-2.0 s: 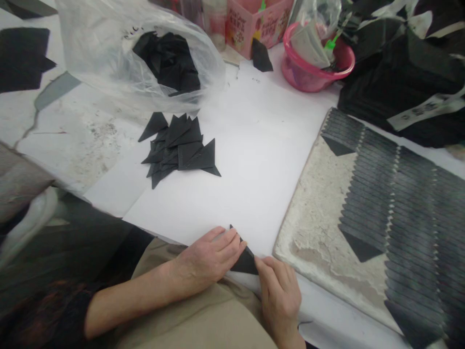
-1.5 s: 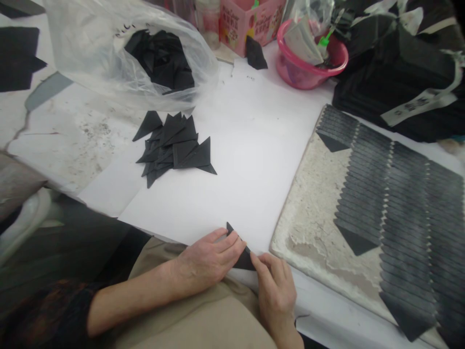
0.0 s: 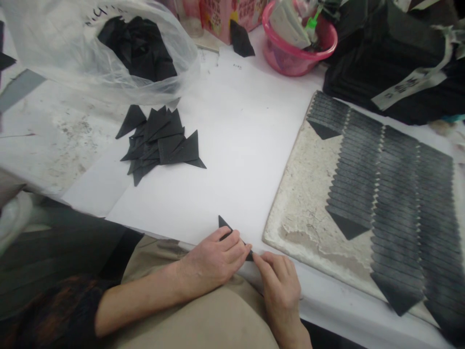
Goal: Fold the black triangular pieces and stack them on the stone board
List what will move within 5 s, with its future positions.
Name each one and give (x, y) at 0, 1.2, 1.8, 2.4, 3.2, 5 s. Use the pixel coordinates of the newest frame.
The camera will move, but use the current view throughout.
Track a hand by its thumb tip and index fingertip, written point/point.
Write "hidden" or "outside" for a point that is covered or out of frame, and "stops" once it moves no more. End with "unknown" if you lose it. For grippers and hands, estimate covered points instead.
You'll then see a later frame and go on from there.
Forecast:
black triangular piece: (230, 231) (229, 232) (228, 231) (229, 230) (229, 232) (227, 248)
left hand: (241, 256)/(252, 248) (244, 262)/(255, 254) (244, 265)/(256, 255) (244, 265)/(257, 256) (244, 265)/(253, 257) unknown
right hand: (262, 264)/(254, 257) (265, 266)/(259, 261) (265, 268)/(258, 260) (265, 268)/(257, 261) (261, 266)/(262, 260) (277, 255)/(267, 252)

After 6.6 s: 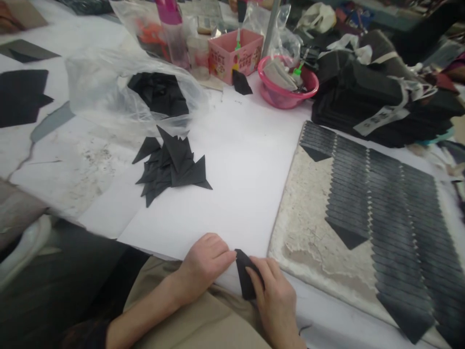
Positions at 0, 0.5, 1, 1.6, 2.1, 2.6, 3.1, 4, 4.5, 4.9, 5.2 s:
black triangular piece: (246, 272) (246, 276) (245, 276) (245, 278) (244, 276) (237, 267) (237, 269) (234, 263) (235, 264) (239, 264) (240, 263)
left hand: (233, 257)/(233, 260) (234, 258)/(240, 254) (234, 261)/(237, 258) (233, 261)/(237, 258) (232, 260)/(235, 256) (226, 256)/(233, 251) (226, 260)/(235, 250) (223, 255)/(234, 245) (227, 260)/(237, 249) (230, 264)/(242, 252) (234, 266)/(243, 256)
right hand: (252, 269)/(248, 261) (256, 271)/(246, 261) (255, 272)/(243, 258) (254, 274)/(243, 258) (252, 271)/(240, 256) (244, 263)/(236, 248) (249, 268)/(240, 255) (246, 264)/(240, 254) (251, 269)/(244, 257) (256, 274)/(249, 263) (259, 275)/(250, 264)

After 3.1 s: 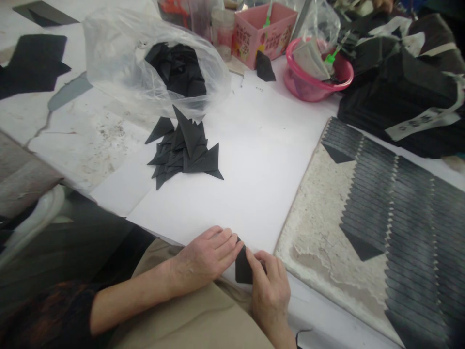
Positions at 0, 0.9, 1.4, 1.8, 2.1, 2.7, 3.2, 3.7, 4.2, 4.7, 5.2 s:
black triangular piece: (243, 264) (240, 258) (241, 258) (245, 260) (246, 259) (248, 259) (238, 238) (233, 233) stops
left hand: (232, 254)/(242, 245) (230, 249)/(241, 240) (233, 254)/(244, 244) (236, 259)/(249, 248) (240, 261)/(250, 252) (245, 267)/(255, 258) (240, 260)/(249, 252) (244, 264)/(252, 256) (246, 269)/(256, 259) (248, 270)/(257, 262) (248, 272)/(259, 264)
right hand: (255, 265)/(247, 250) (252, 260)/(247, 250) (257, 267)/(250, 253) (262, 272)/(255, 260) (264, 274)/(256, 261) (269, 279)/(260, 268) (260, 269)/(253, 258) (262, 273)/(255, 262) (265, 274)/(258, 268) stops

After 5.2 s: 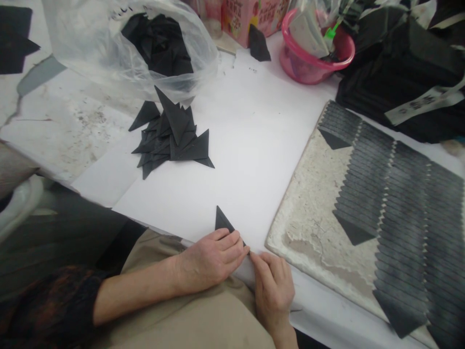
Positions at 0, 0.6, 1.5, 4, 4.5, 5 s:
black triangular piece: (225, 222) (224, 223) (226, 223) (202, 149) stops
black triangular piece: (333, 141) (333, 141) (333, 141) (345, 134) (292, 185) (248, 241)
right hand: (257, 262)/(252, 255) (259, 266)/(255, 260) (251, 257)/(253, 259) (339, 130)/(345, 127) (314, 168)/(316, 159) (257, 236)/(254, 235)

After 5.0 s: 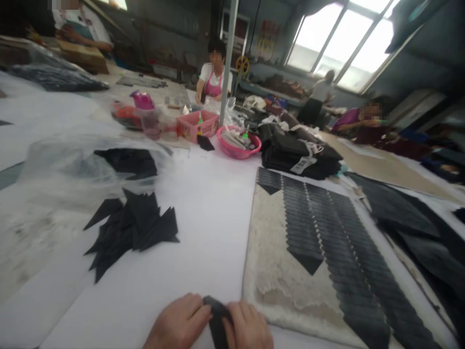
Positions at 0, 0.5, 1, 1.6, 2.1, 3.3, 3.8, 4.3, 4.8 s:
black triangular piece: (217, 318) (207, 333) (200, 329) (195, 329) (193, 329) (193, 329) (186, 327) (187, 328) (189, 331)
left hand: (203, 316)/(203, 327) (204, 319)/(200, 329) (200, 317)/(211, 301) (198, 318)/(201, 318) (197, 319)/(203, 311) (194, 322)/(201, 312) (188, 323)/(196, 312) (187, 327)/(199, 309) (191, 329)/(203, 313)
right hand: (229, 308)/(226, 308) (220, 322)/(222, 321) (220, 323)/(215, 313) (219, 328)/(209, 319) (218, 328)/(208, 317) (218, 327)/(207, 317) (209, 318)/(200, 308) (216, 328)/(206, 317) (218, 332)/(212, 323)

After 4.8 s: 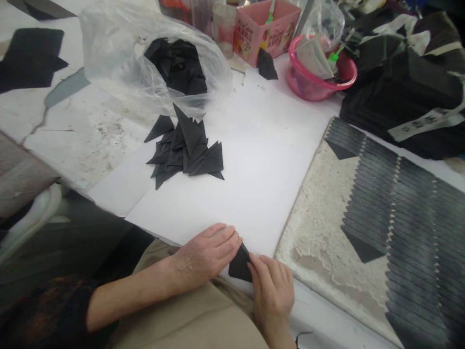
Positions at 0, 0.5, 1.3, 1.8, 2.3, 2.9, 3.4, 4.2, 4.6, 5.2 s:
black triangular piece: (239, 263) (243, 265) (241, 259) (244, 257) (243, 250) (238, 241) (235, 239) stops
left hand: (232, 252)/(243, 245) (235, 257)/(245, 250) (237, 254)/(247, 247) (238, 260)/(250, 250) (243, 267)/(255, 258) (246, 272)/(259, 264) (247, 272)/(259, 265) (248, 275)/(262, 269) (248, 277)/(262, 270) (249, 279)/(266, 272)
right hand: (255, 265)/(250, 255) (260, 272)/(251, 259) (259, 267)/(253, 256) (262, 273)/(254, 259) (264, 275)/(258, 267) (266, 278)/(262, 273) (268, 280)/(265, 277) (270, 281)/(265, 276) (270, 283)/(264, 275) (272, 285)/(271, 280)

